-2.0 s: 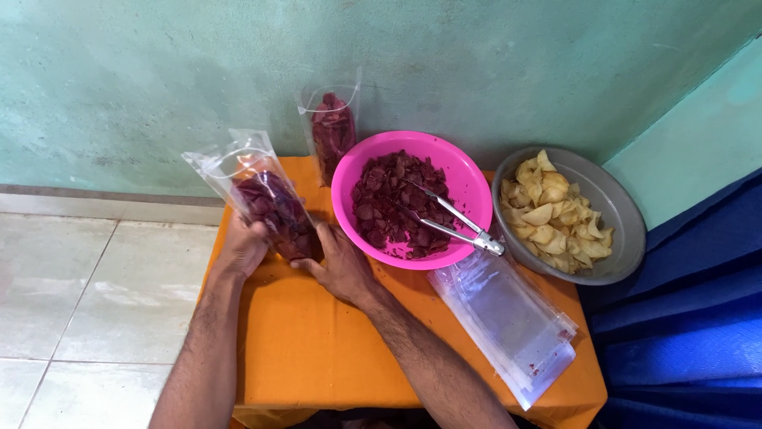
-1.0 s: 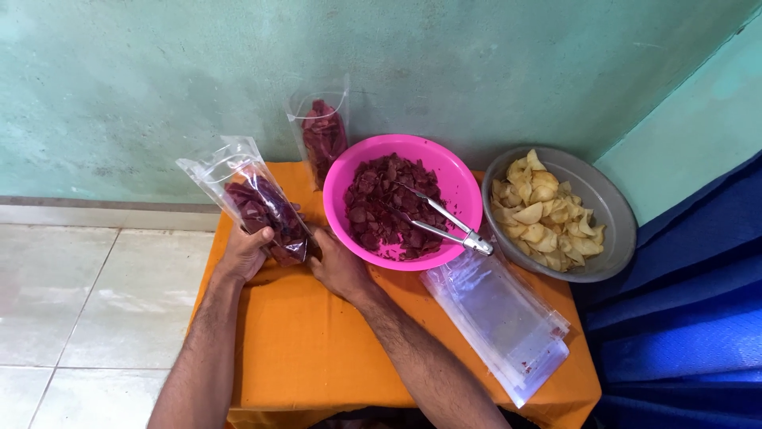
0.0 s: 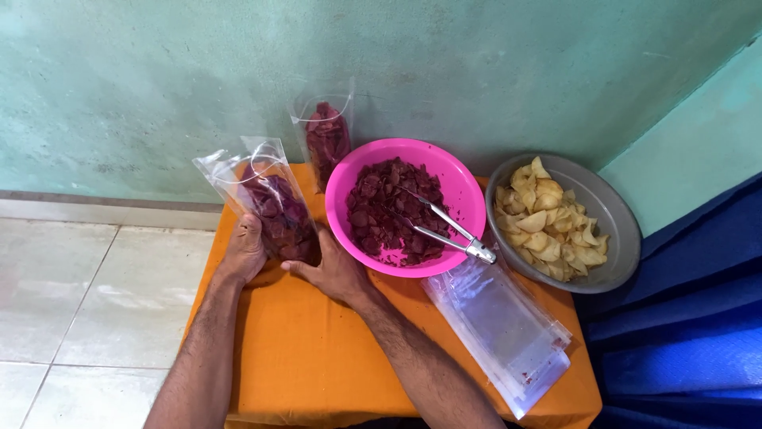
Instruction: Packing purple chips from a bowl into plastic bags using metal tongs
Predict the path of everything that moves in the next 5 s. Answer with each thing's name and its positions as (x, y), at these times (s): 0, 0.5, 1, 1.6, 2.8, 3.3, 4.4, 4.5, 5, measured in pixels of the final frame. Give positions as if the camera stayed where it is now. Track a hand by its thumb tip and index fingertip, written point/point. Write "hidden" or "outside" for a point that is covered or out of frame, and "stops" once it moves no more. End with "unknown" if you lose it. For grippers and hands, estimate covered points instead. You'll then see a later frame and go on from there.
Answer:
clear plastic bag of purple chips: (264, 203) (271, 210) (268, 214) (244, 218) (257, 213) (262, 205) (275, 220) (274, 219) (267, 215)
left hand: (255, 212)/(281, 191) (234, 235)/(266, 182) (287, 241)/(283, 212) (250, 229)/(237, 199) (286, 244)/(280, 198) (278, 236)/(269, 223) (229, 245)/(267, 184) (234, 246)/(271, 187) (284, 241)/(265, 201)
right hand: (284, 266)/(306, 218) (279, 258)/(303, 216) (283, 266)/(305, 222) (293, 263)/(302, 218) (283, 266)/(297, 228) (280, 277)/(292, 242) (283, 268)/(302, 232) (284, 270)/(302, 232) (280, 265)/(304, 214)

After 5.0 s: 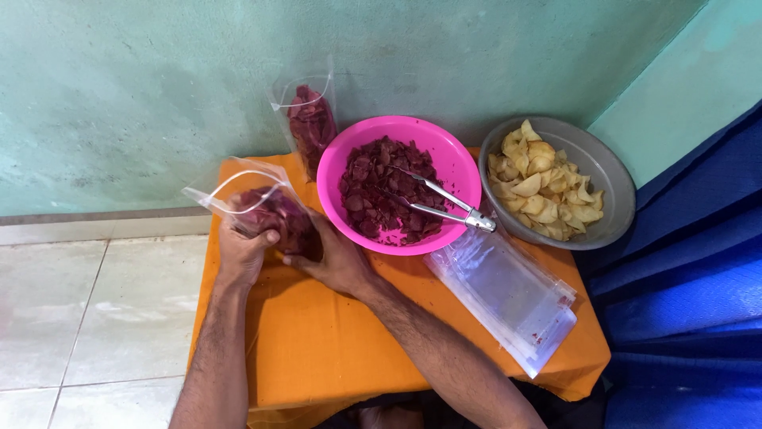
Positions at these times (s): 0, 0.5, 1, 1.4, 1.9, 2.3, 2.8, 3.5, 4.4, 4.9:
clear plastic bag of purple chips: (260, 211) (240, 218) (253, 199) (241, 197) (287, 208) (293, 199) (294, 196) (292, 192) stops
metal tongs: (444, 203) (444, 203) (444, 203) (444, 203) (444, 203) (436, 165) (433, 148) (425, 201) (408, 224) (457, 160)
left hand: (281, 235)/(255, 197) (274, 233)/(265, 195) (301, 238)/(283, 207) (287, 215)/(261, 196) (301, 224)/(260, 198) (310, 229)/(278, 196) (307, 226)/(275, 197) stops
right hand: (280, 259)/(298, 206) (291, 252)/(297, 208) (290, 252)/(301, 203) (301, 253)/(297, 228) (391, 223)/(397, 200) (462, 190)/(456, 155) (463, 163)/(459, 144) (448, 218)/(449, 201) (432, 243)/(417, 209) (473, 186)/(480, 154)

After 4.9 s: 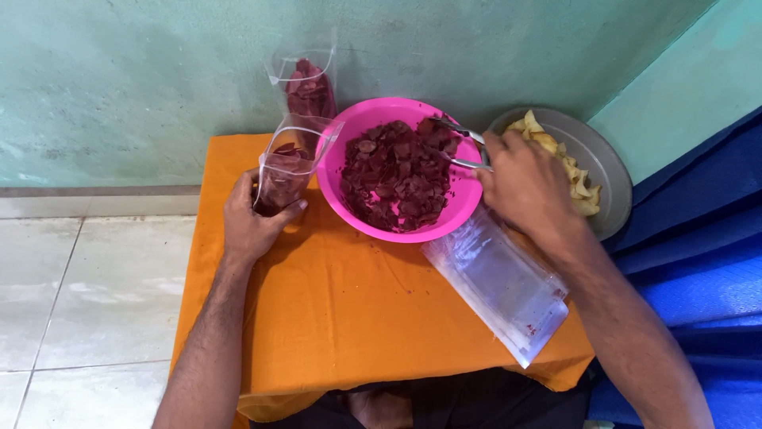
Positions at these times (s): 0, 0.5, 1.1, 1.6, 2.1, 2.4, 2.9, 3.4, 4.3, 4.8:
clear plastic bag of purple chips: (288, 168) (290, 170) (303, 168) (307, 174) (316, 183) (285, 160) (286, 159) (303, 172) (317, 193) (278, 164)
metal tongs: (463, 147) (421, 160) (435, 169) (408, 163) (389, 182) (443, 147) (440, 164) (440, 156) (400, 198) (469, 159)
left hand: (306, 205)/(271, 173) (304, 204)/(271, 172) (285, 195)/(257, 164) (286, 195)/(259, 165) (283, 194)/(264, 166) (286, 190)/(248, 160) (301, 200)/(267, 171) (292, 189)/(258, 160) (287, 187)/(262, 165) (288, 190)/(248, 161)
right hand: (478, 175)/(485, 142) (451, 176)/(438, 149) (463, 187)/(456, 165) (465, 186)/(447, 156) (430, 197)/(415, 172) (482, 182)/(484, 130) (463, 189)/(464, 165) (464, 184)/(463, 159) (428, 220)/(423, 196) (494, 189)/(506, 151)

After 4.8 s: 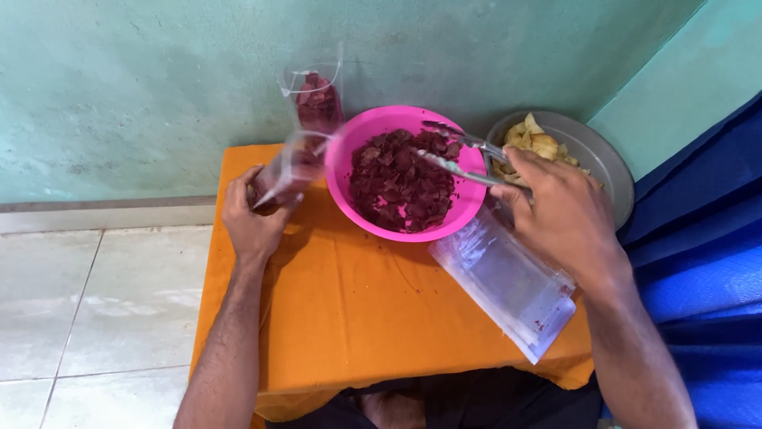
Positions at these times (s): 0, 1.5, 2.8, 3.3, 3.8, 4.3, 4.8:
clear plastic bag of purple chips: (289, 170) (295, 167) (298, 163) (313, 174) (309, 174) (291, 164) (304, 169)
metal tongs: (470, 158) (448, 189) (425, 193) (437, 173) (441, 155) (434, 186) (448, 163)
left hand: (299, 196)/(261, 169) (310, 202)/(274, 175) (309, 201)/(274, 175) (299, 196)/(271, 168) (305, 198)/(271, 170) (308, 201)/(276, 176) (301, 197)/(267, 166)
right hand: (496, 186)/(506, 151) (464, 209)/(465, 180) (440, 212)/(448, 200) (476, 203)/(473, 164) (462, 190)/(475, 140) (456, 212)/(458, 184) (473, 189)/(477, 166)

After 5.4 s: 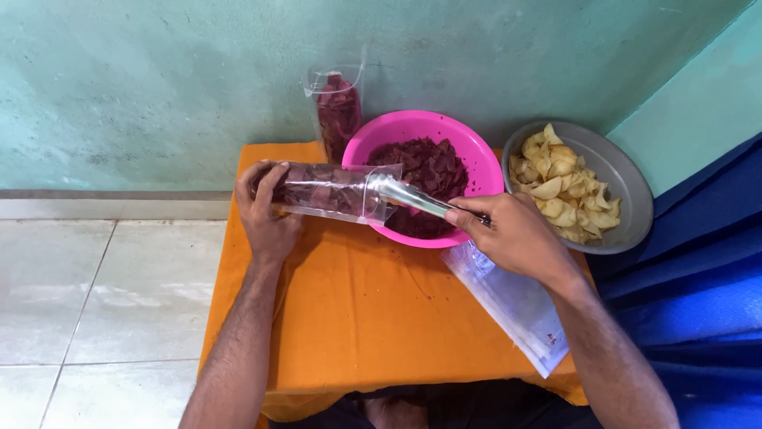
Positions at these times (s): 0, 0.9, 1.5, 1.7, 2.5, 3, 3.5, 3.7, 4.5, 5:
clear plastic bag of purple chips: (333, 192) (308, 164) (320, 170) (321, 172) (325, 175) (325, 193) (324, 189) (324, 187) (306, 173) (305, 170)
metal tongs: (423, 201) (480, 184) (456, 169) (463, 170) (449, 164) (422, 215) (418, 209) (446, 207) (441, 204) (441, 202)
left hand: (306, 188)/(287, 165) (332, 208)/(306, 192) (327, 202)/(295, 170) (327, 201)/(295, 171) (308, 190)/(280, 168) (298, 182)/(275, 171) (292, 185)/(277, 171) (297, 186)/(276, 169) (340, 215)/(307, 188) (337, 214)/(307, 188)
right hand: (455, 221)/(443, 209) (493, 211)/(496, 192) (474, 195)/(478, 173) (483, 192)/(486, 173) (478, 189)/(475, 174) (464, 220)/(449, 221) (456, 211)/(444, 227) (487, 208)/(474, 228) (449, 225)/(449, 197) (449, 227)/(455, 203)

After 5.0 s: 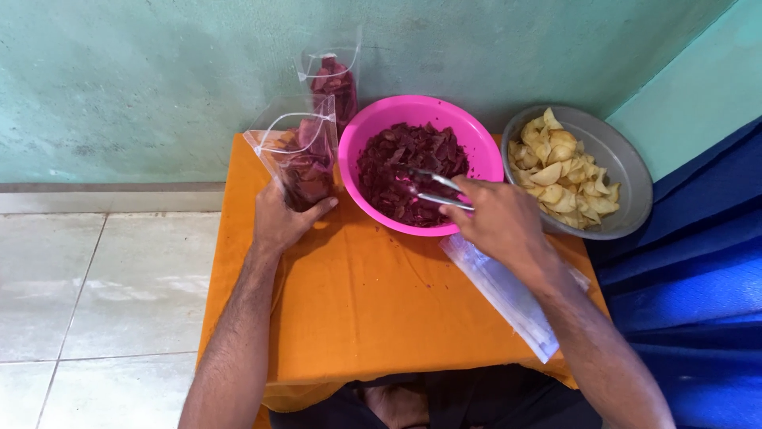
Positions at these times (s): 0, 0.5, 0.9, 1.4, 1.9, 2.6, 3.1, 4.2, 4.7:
clear plastic bag of purple chips: (300, 158) (315, 175) (322, 184) (320, 191) (322, 192) (284, 162) (303, 176) (295, 193) (301, 191)
metal tongs: (439, 189) (452, 173) (432, 203) (372, 195) (397, 199) (470, 169) (422, 197) (460, 203) (460, 203)
left hand: (333, 203)/(303, 177) (318, 190)/(290, 159) (305, 187)/(295, 157) (311, 189)/(299, 160) (313, 186)/(297, 160) (326, 195)/(294, 192) (325, 200)/(308, 189) (240, 191)/(279, 156) (318, 211)/(294, 149)
right hand: (449, 215)/(454, 190) (473, 201)/(475, 182) (459, 239)/(467, 197) (406, 225)/(406, 192) (429, 225)/(431, 200) (479, 196)/(489, 151) (423, 222)/(431, 193) (297, 247)/(319, 206) (294, 244)/(318, 191)

